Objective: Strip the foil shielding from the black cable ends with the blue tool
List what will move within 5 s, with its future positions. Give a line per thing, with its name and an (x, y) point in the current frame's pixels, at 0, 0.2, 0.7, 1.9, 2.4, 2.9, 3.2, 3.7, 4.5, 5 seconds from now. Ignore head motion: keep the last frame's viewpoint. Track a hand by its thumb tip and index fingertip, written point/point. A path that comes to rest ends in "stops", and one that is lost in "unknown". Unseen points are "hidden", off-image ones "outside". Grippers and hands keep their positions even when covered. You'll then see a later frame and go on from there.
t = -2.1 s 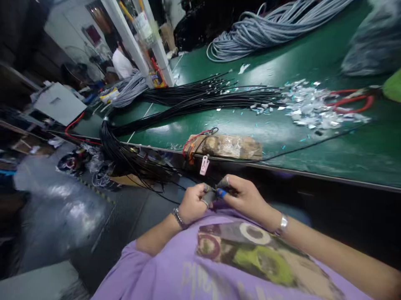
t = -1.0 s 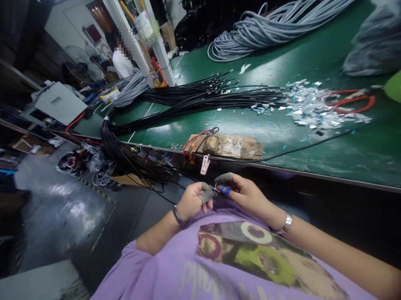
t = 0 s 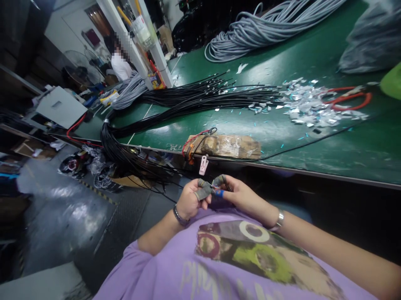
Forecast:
right hand: (212, 191)/(216, 188) (219, 184)/(220, 180) (218, 189)/(215, 184) (215, 186)/(219, 179) (213, 189)/(215, 181) (218, 184)/(218, 180) (214, 184)/(216, 182) (215, 183)/(214, 181) (218, 184)/(215, 182) (214, 187)/(216, 178)

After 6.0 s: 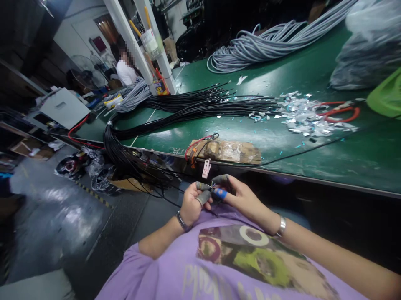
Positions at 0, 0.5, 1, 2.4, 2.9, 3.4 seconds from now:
thin black cable: (210, 188) (209, 188) (212, 195) (200, 180) (201, 180) (187, 182)
left hand: (212, 190)/(206, 190) (209, 189)/(203, 189) (210, 194)/(208, 199) (203, 179)/(200, 183) (206, 180)/(201, 185) (185, 180)/(188, 183)
right hand: (214, 190)/(212, 185) (217, 191)/(216, 191) (214, 194)/(220, 198) (208, 160)/(212, 176) (210, 161)/(210, 177) (216, 163)/(211, 179)

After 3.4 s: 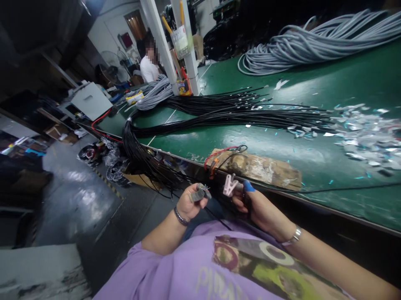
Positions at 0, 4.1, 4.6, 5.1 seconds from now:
thin black cable: (204, 193) (182, 105) hidden hidden
left hand: (204, 191)/(205, 193) (200, 99)/(199, 97) unknown

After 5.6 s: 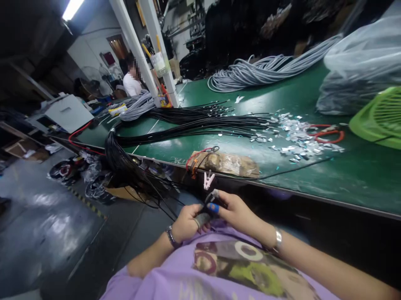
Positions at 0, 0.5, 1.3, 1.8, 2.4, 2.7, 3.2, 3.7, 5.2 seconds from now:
thin black cable with foil tips: (204, 209) (205, 203) (203, 214) (201, 214) (195, 211) (194, 211) (202, 209) stops
left hand: (214, 213)/(207, 218) (213, 205)/(207, 214) (200, 206)/(202, 204) (201, 206)/(203, 202) (204, 203)/(198, 210) (201, 204)/(198, 211) (213, 211)/(205, 216) (214, 210)/(208, 215) (213, 207)/(204, 213)
right hand: (205, 204)/(211, 208) (217, 194)/(220, 211) (210, 203)/(203, 206) (211, 204)/(204, 209) (209, 209)/(206, 216) (210, 208)/(206, 213) (208, 204)/(213, 209) (211, 199)/(214, 206) (212, 202)/(212, 203)

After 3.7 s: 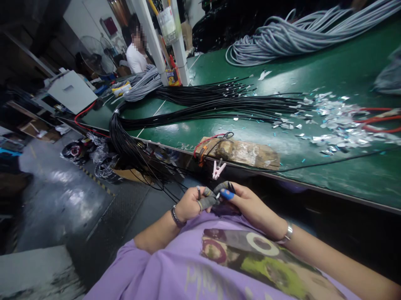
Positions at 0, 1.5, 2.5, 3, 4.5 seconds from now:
thin black cable with foil tips: (209, 197) (209, 196) (205, 196) (203, 199) (202, 192)
left hand: (222, 200)/(213, 204) (221, 197)/(210, 201) (219, 195)/(208, 200) (212, 187)/(204, 193) (216, 192)/(207, 199)
right hand: (219, 189)/(221, 196) (220, 193)/(219, 193) (218, 194)/(214, 188) (214, 207)/(222, 211) (213, 191)/(213, 188)

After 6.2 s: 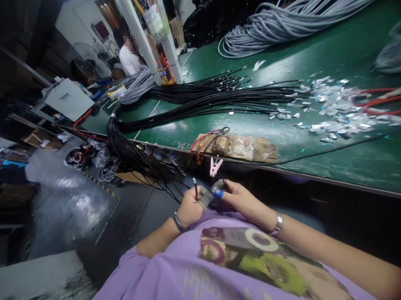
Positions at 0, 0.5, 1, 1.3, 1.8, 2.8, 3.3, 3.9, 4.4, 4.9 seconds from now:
left hand: (221, 195)/(207, 200) (214, 191)/(206, 199) (210, 203)/(206, 205) (211, 204)/(206, 208) (221, 201)/(207, 200) (225, 211)/(209, 205) (221, 203)/(208, 202) (215, 197)/(208, 200) (219, 195)/(208, 197) (207, 186)/(201, 192)
right hand: (210, 192)/(216, 193) (212, 191)/(218, 193) (212, 202)/(209, 201) (211, 203)/(216, 207) (220, 195)/(220, 194) (218, 199)/(217, 195) (213, 193)/(220, 191) (212, 193)/(218, 195) (211, 193)/(217, 193) (212, 188)/(216, 186)

